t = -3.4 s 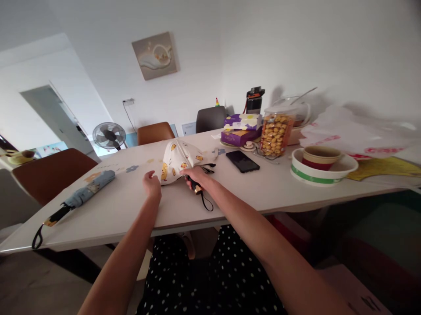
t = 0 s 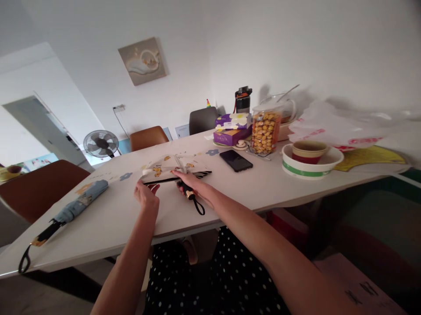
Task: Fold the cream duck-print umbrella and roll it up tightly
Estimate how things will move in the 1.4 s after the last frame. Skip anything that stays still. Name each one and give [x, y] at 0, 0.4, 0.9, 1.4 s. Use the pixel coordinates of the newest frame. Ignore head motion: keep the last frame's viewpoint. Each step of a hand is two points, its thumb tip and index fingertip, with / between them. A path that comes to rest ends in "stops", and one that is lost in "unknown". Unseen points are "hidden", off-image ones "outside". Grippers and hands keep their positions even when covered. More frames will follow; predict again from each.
left hand: [143, 180]/[145, 179] [146, 183]/[144, 184] [145, 181]/[145, 180] [168, 155]/[157, 151]
right hand: [172, 172]/[174, 178] [173, 177]/[179, 180] [176, 179]/[179, 181] [172, 184]/[174, 182]

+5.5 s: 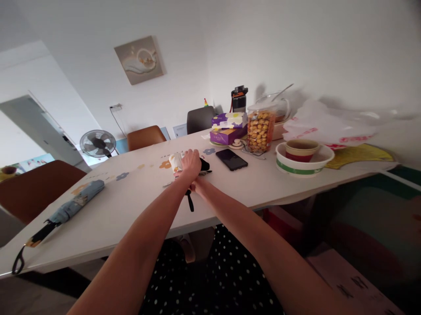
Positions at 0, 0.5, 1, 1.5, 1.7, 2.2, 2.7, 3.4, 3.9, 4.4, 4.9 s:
cream duck-print umbrella: [184, 166] [183, 162] [179, 166] [176, 167] [176, 166] [179, 158] [173, 158] [169, 160] [165, 164] [165, 165] [166, 161]
left hand: [200, 157]/[198, 156] [177, 144]/[179, 140] [152, 171]/[152, 164] [149, 174]/[148, 170] [150, 173]/[147, 169] [155, 167]/[168, 166] [172, 170]/[171, 168] [165, 166]/[169, 166] [157, 166]/[170, 164] [162, 168]/[168, 172] unknown

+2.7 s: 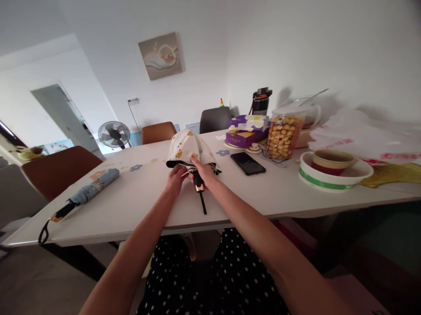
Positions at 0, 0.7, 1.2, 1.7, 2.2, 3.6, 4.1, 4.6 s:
cream duck-print umbrella: [190, 155] [185, 157] [181, 160] [181, 161] [183, 157] [188, 158] [180, 162] [187, 162]
left hand: [187, 167]/[187, 165] [181, 162]/[185, 163] [173, 161]/[185, 161] [177, 164]/[183, 169] unknown
right hand: [191, 157]/[191, 168] [184, 164]/[186, 172] [189, 161]/[183, 171] [184, 163]/[179, 173] [183, 164]/[186, 172] [188, 163]/[190, 167] [184, 169]/[187, 174] [183, 169]/[188, 172]

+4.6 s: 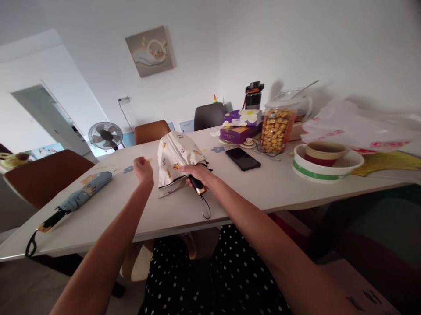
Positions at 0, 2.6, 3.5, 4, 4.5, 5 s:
cream duck-print umbrella: [180, 161] [198, 161] [185, 165] [182, 162] [177, 163] [176, 164]
left hand: [150, 162]/[147, 157] [195, 149]/[196, 149] [156, 172]/[155, 172] [155, 168]/[158, 171] [157, 168]/[157, 170] [155, 172]/[155, 172]
right hand: [177, 168]/[182, 171] [181, 168]/[179, 174] [186, 159]/[187, 169] [181, 168]/[187, 171] [180, 172]/[186, 173] [181, 164]/[184, 167]

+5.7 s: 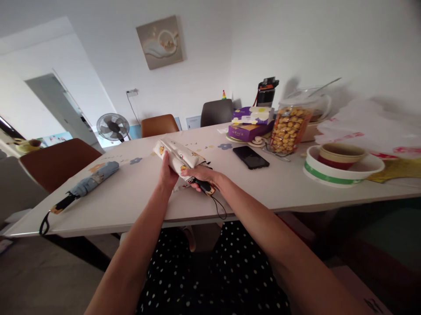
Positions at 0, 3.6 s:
cream duck-print umbrella: [181, 160] [192, 160]
left hand: [167, 150]/[177, 148] [169, 163]/[166, 161]
right hand: [180, 171]/[187, 178] [194, 158]/[194, 166]

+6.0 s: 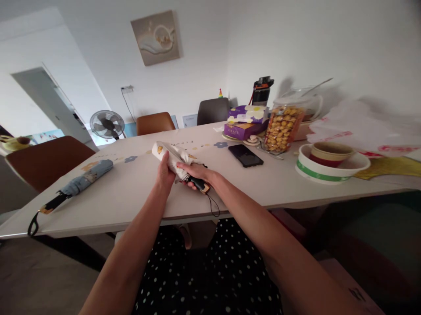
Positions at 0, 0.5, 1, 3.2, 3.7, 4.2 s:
cream duck-print umbrella: [176, 162] [174, 165] [183, 160] [197, 158] [197, 157] [192, 153]
left hand: [169, 150]/[174, 149] [157, 150]/[166, 148] [163, 147]/[163, 152] [212, 154]/[213, 147] [210, 150]/[211, 151] [168, 147]/[163, 141]

